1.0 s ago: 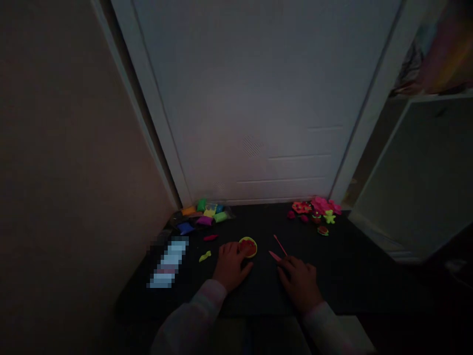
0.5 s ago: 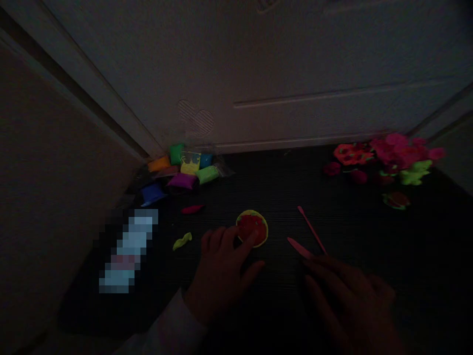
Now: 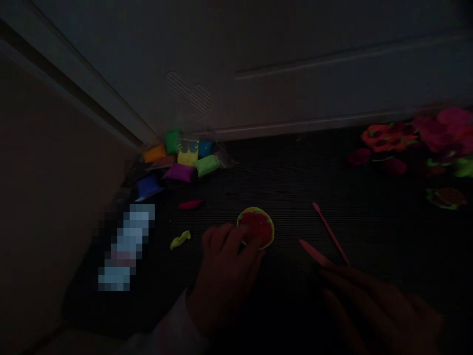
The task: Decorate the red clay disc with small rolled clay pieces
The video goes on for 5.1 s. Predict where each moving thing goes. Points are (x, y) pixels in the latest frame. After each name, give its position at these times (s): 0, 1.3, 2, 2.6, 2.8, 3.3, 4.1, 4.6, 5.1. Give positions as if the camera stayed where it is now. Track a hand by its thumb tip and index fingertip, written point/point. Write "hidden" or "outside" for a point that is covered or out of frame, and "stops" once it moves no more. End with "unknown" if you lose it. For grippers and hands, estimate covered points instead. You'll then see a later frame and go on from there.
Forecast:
red clay strip: (191, 205) (190, 208) hidden outside outside (200, 206) (185, 234) stops
left hand: (257, 250)/(263, 240) (185, 219)/(184, 202) unknown
right hand: (332, 304)/(320, 274) (296, 293)/(286, 270) unknown

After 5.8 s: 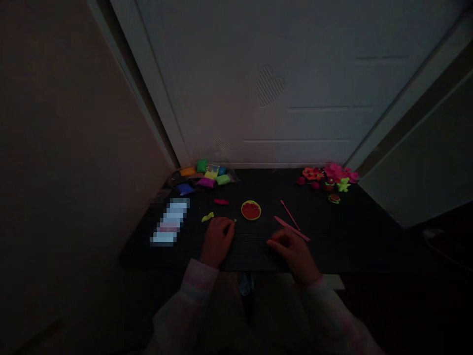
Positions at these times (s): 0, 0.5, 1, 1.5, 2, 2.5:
right hand: (267, 241)/(271, 242) (267, 241)/(273, 243) (274, 232)/(274, 243) (277, 231)/(268, 235) (273, 233)/(269, 236) (272, 235)/(269, 238)

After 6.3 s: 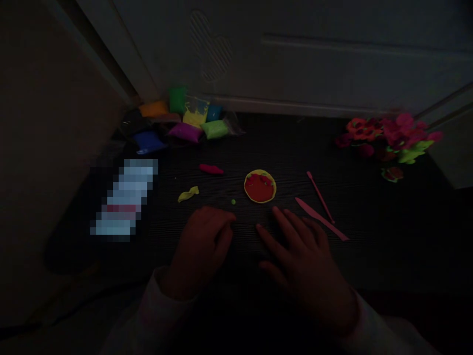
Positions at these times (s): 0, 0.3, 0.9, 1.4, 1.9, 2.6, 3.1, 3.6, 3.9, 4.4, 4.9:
tiny red clay piece: hidden hidden (261, 233) (258, 233) hidden hidden hidden (243, 241) hidden hidden hidden
right hand: (259, 268)/(256, 234) (261, 276)/(255, 240) (257, 278)/(253, 241) (254, 280)/(250, 242) (250, 277)/(248, 241) (250, 273)/(249, 235) (247, 275)/(246, 236) (246, 274)/(246, 235) (248, 271)/(247, 234) stops

